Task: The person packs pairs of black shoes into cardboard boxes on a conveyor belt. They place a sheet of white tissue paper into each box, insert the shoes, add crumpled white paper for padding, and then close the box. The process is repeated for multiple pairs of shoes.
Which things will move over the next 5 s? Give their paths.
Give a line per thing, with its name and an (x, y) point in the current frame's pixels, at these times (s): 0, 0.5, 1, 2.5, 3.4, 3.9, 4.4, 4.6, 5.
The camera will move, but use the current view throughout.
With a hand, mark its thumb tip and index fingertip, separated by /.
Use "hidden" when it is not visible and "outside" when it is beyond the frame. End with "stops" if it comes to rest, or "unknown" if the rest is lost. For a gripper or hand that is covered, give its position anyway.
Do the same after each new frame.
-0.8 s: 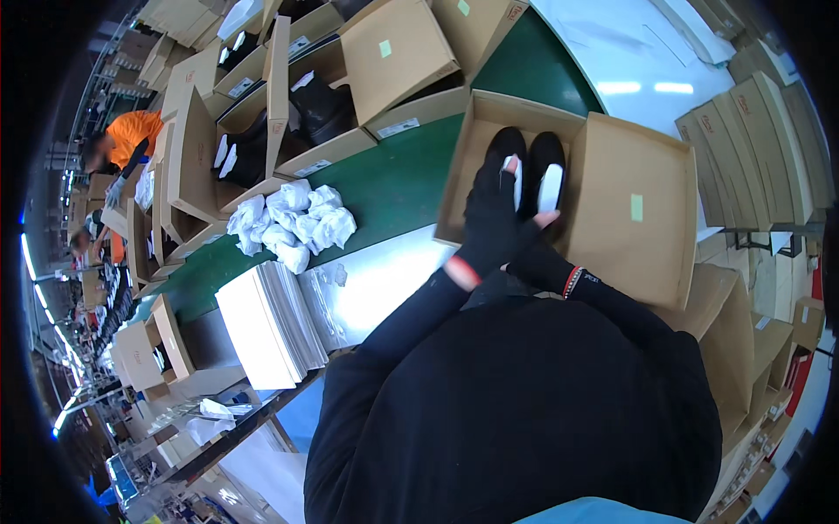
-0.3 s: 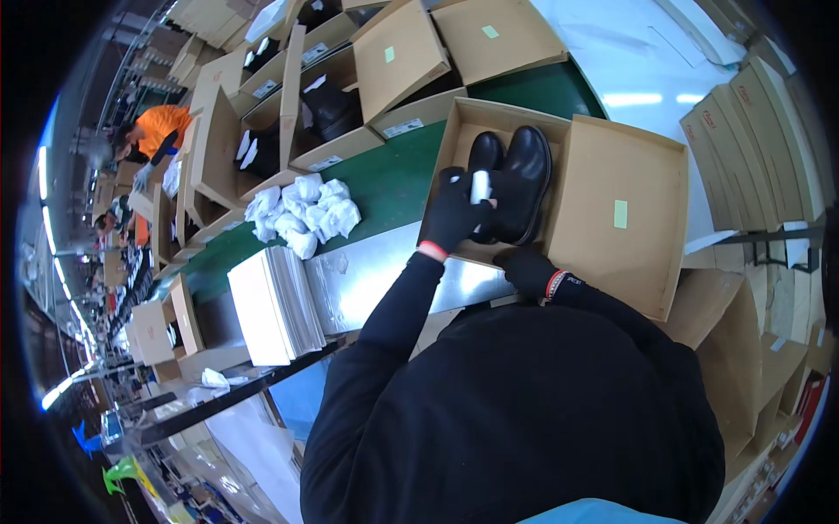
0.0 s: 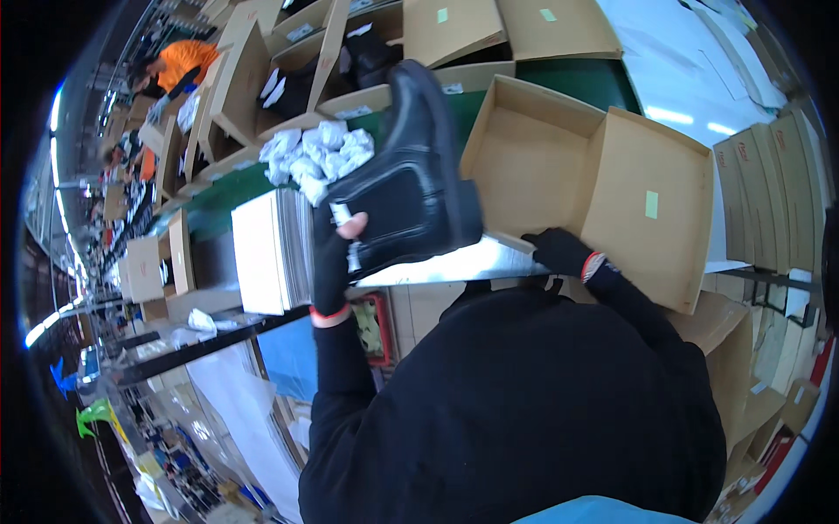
black ankle boot: (446, 176) (336, 238) (342, 257) stops
black ankle boot: (406, 183) (368, 214) (367, 243) stops
cardboard shoe box with hinged lid: (587, 187) (566, 174) (561, 215) stops
white tissue paper sheet: (246, 419) (246, 419) (246, 419) (259, 425) (247, 410) (230, 418) (254, 430) (268, 432) (296, 340)
left hand: (366, 216)/(360, 191) (353, 246)/(336, 238) (446, 333)/(443, 328) (267, 482)/(255, 480) (228, 394)/(225, 387) (236, 449)/(230, 436) (257, 465)/(253, 449) (253, 457)/(255, 437) (243, 379)/(259, 342)
right hand: (533, 256)/(524, 239) (556, 224)/(551, 206) (544, 279)/(530, 250) (383, 402)/(368, 384) (407, 401)/(396, 380) (342, 411)/(335, 388) (294, 351)/(287, 374) (293, 367)/(296, 363) (373, 310)/(367, 284)

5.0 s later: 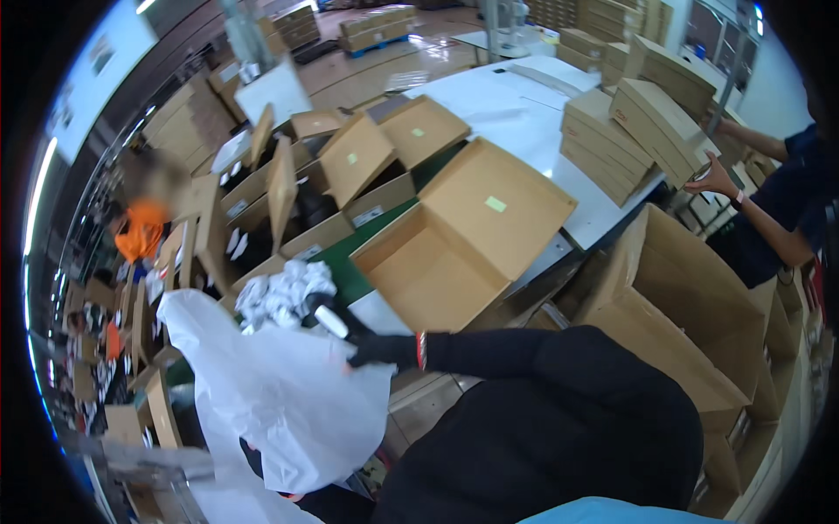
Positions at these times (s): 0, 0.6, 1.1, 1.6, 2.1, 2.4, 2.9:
white tissue paper sheet: (288, 393) (434, 225) (450, 247) (448, 253) (484, 226) (491, 256) (485, 258)
left hand: (242, 433)/(255, 405) (339, 283)/(334, 279) (352, 283)/(330, 275) (396, 298)/(373, 268) (368, 299)/(357, 295) (323, 293)/(307, 290) (340, 302)/(324, 298)
right hand: (348, 366)/(339, 358) (586, 150)/(581, 139) (625, 131)/(641, 114) (595, 193)/(612, 177) (642, 142)/(649, 137) (646, 197)/(653, 201) (640, 206)/(637, 191)

